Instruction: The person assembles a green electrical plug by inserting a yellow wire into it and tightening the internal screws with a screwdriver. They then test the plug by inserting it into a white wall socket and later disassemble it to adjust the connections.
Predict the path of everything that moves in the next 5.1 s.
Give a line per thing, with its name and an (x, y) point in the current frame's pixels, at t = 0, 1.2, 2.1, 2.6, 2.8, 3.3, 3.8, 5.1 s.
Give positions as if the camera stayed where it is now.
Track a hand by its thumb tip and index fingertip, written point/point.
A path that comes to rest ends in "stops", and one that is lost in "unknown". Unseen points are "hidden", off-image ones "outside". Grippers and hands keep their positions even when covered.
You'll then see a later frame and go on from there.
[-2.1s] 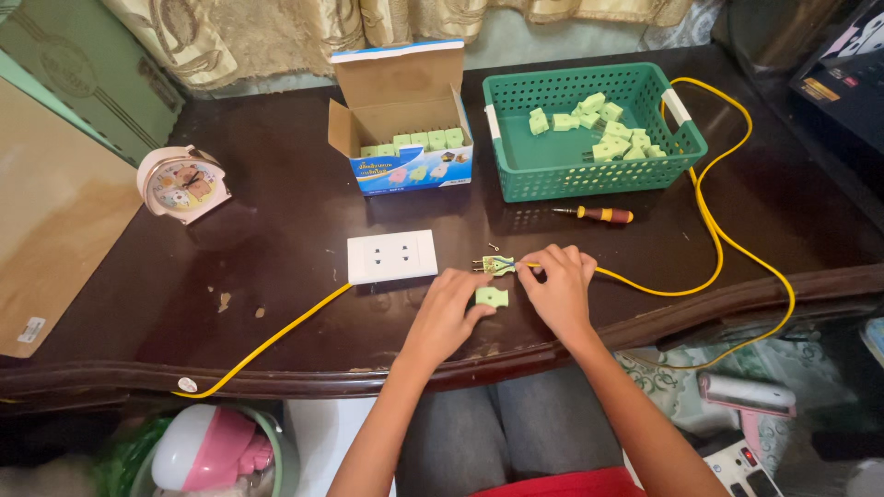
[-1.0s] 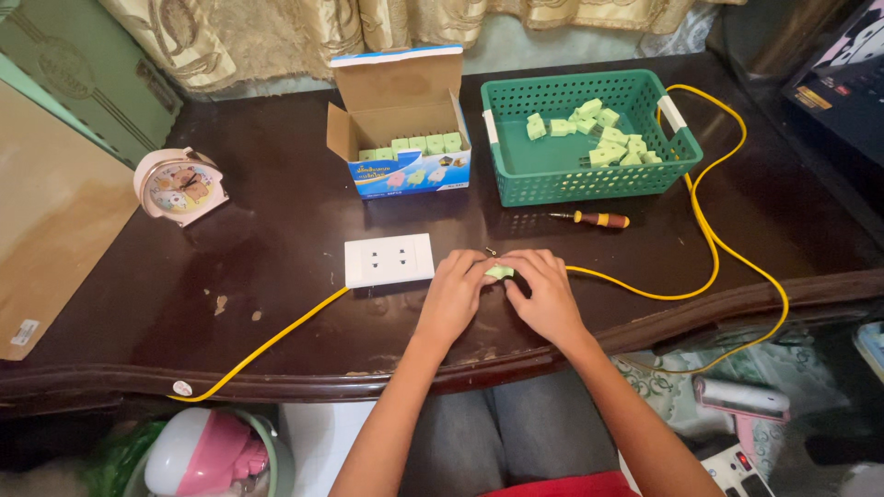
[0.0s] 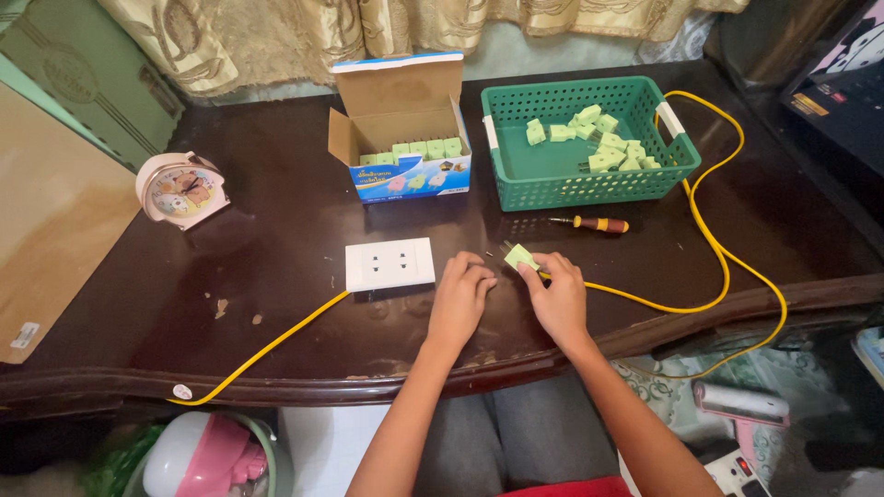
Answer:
green two-pin plug body: (521, 260) (508, 269) (470, 246) (466, 249) stops
green plug cover: (522, 258) (509, 267) (472, 246) (469, 249) stops
red and yellow screwdriver: (593, 224) (593, 224) (593, 224) (593, 224) (593, 224) (593, 224) (593, 224) (517, 267)
long yellow wire: (709, 236) (701, 230) (667, 228) (664, 227) (663, 227) (660, 225) (660, 227) (663, 233)
left hand: (497, 278)/(491, 279) (511, 264)/(499, 240) (482, 257)/(467, 236) (474, 254)/(463, 240) (471, 255)/(461, 240) (470, 249)/(467, 237) (471, 248)/(472, 238) (467, 255)/(466, 243)
right hand: (513, 266)/(524, 259) (515, 264)/(506, 260) (472, 288)/(467, 246) (481, 254)/(488, 245) (475, 255)/(477, 250) (470, 247)/(467, 242) (469, 249)/(473, 234) (498, 281)/(510, 273)

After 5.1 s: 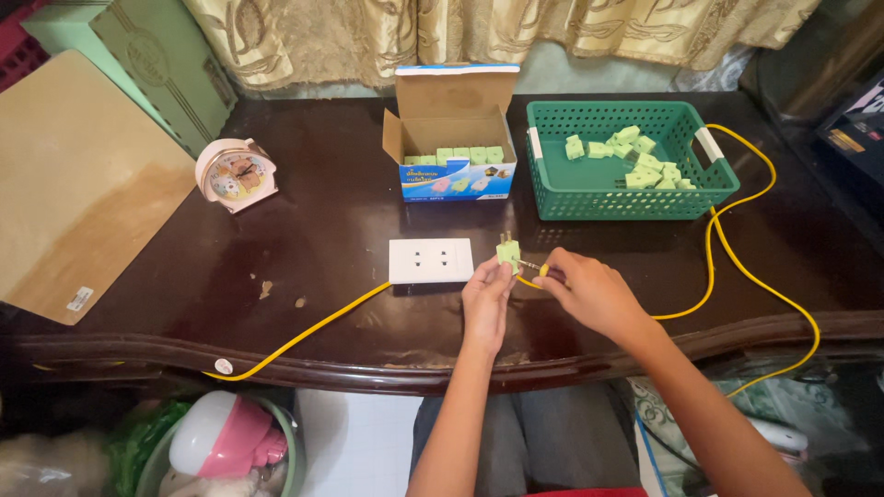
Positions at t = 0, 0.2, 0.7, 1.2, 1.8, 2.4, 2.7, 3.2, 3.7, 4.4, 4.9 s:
green two-pin plug body: (508, 255) (508, 254) (518, 257) stops
green plug cover: (510, 255) (510, 254) (521, 257) stops
red and yellow screwdriver: (555, 273) (555, 273) (562, 276) (565, 277) (563, 276) (565, 282) (563, 278) (566, 285) (562, 294) (561, 292) (557, 288)
left hand: (510, 257)/(508, 246) (511, 257)/(508, 246) (522, 263)/(516, 247) stops
right hand: (538, 285)/(550, 278) (538, 282)/(548, 274) (541, 289)/(553, 269) (549, 262)/(555, 277) (548, 274)/(554, 275) (536, 292)/(555, 271) (545, 273)/(555, 273) (541, 291)/(554, 283) (548, 274)/(548, 299) (541, 260)/(542, 285) (535, 276)/(540, 292)

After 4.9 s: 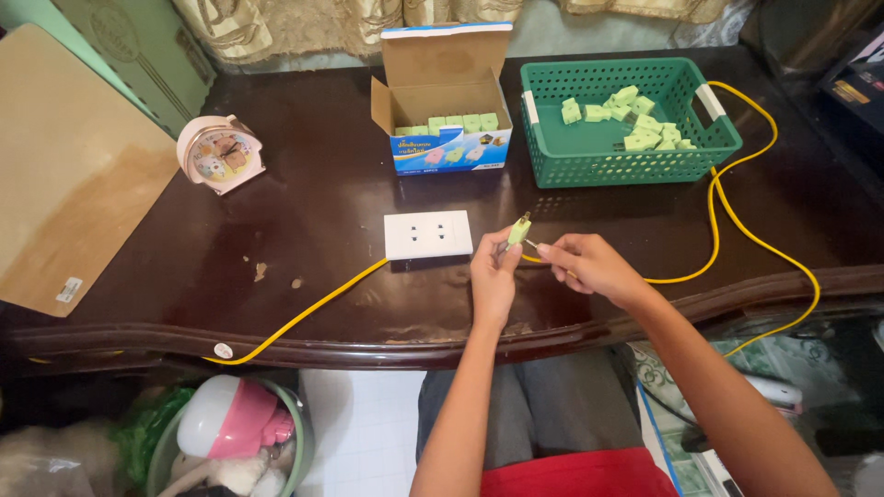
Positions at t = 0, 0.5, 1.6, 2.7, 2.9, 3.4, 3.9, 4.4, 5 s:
green two-pin plug body: (518, 232) (511, 230) (514, 232) (506, 235) (507, 236) (485, 224) (455, 217) (443, 217) (444, 219)
green plug cover: (521, 233) (514, 231) (517, 234) (507, 233) (508, 235) (486, 223) (455, 217) (443, 217) (446, 219)
red and yellow screwdriver: (557, 258) (552, 256) (556, 259) (598, 207) stops
long yellow wire: (711, 211) (711, 216) (713, 219) (711, 212) (712, 213) (696, 213) (669, 197) stops
left hand: (519, 235)/(516, 217) (514, 232)/(510, 216) (514, 233)/(512, 215) (510, 222)/(497, 208) (512, 221)/(496, 206) (493, 231)/(449, 185) (458, 246)/(391, 198) (457, 245)/(393, 201) (448, 253)/(397, 207)
right hand: (534, 247)/(539, 263) (526, 259)/(534, 259) (535, 233)/(535, 268) (560, 216)/(571, 193) (562, 217)/(573, 193) (504, 233)/(485, 219) (443, 216)/(448, 201) (421, 220)/(427, 200) (426, 223)/(438, 202)

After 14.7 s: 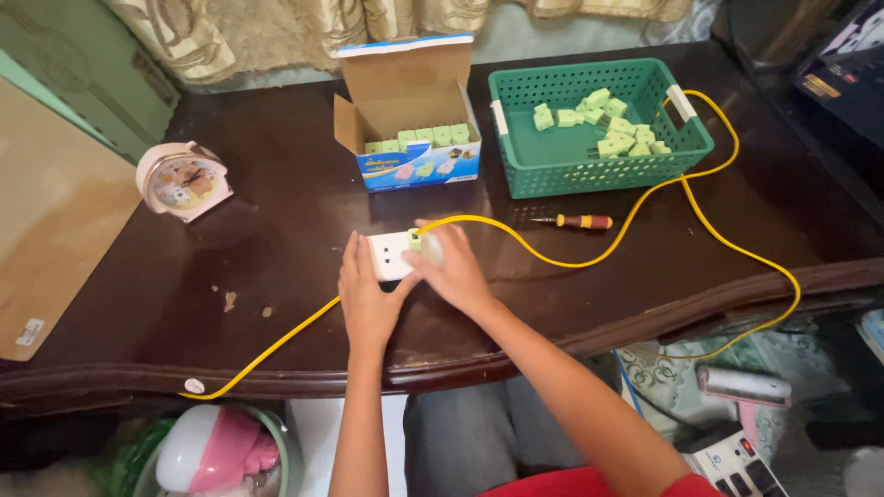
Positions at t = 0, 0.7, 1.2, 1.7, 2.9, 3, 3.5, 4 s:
right hand: (393, 251)/(409, 225) (409, 242)/(409, 228) (405, 244)/(418, 223) (398, 256)/(404, 225) (399, 252)/(411, 229) (400, 253)/(411, 229) (409, 246)/(422, 226) (409, 244)/(420, 220)

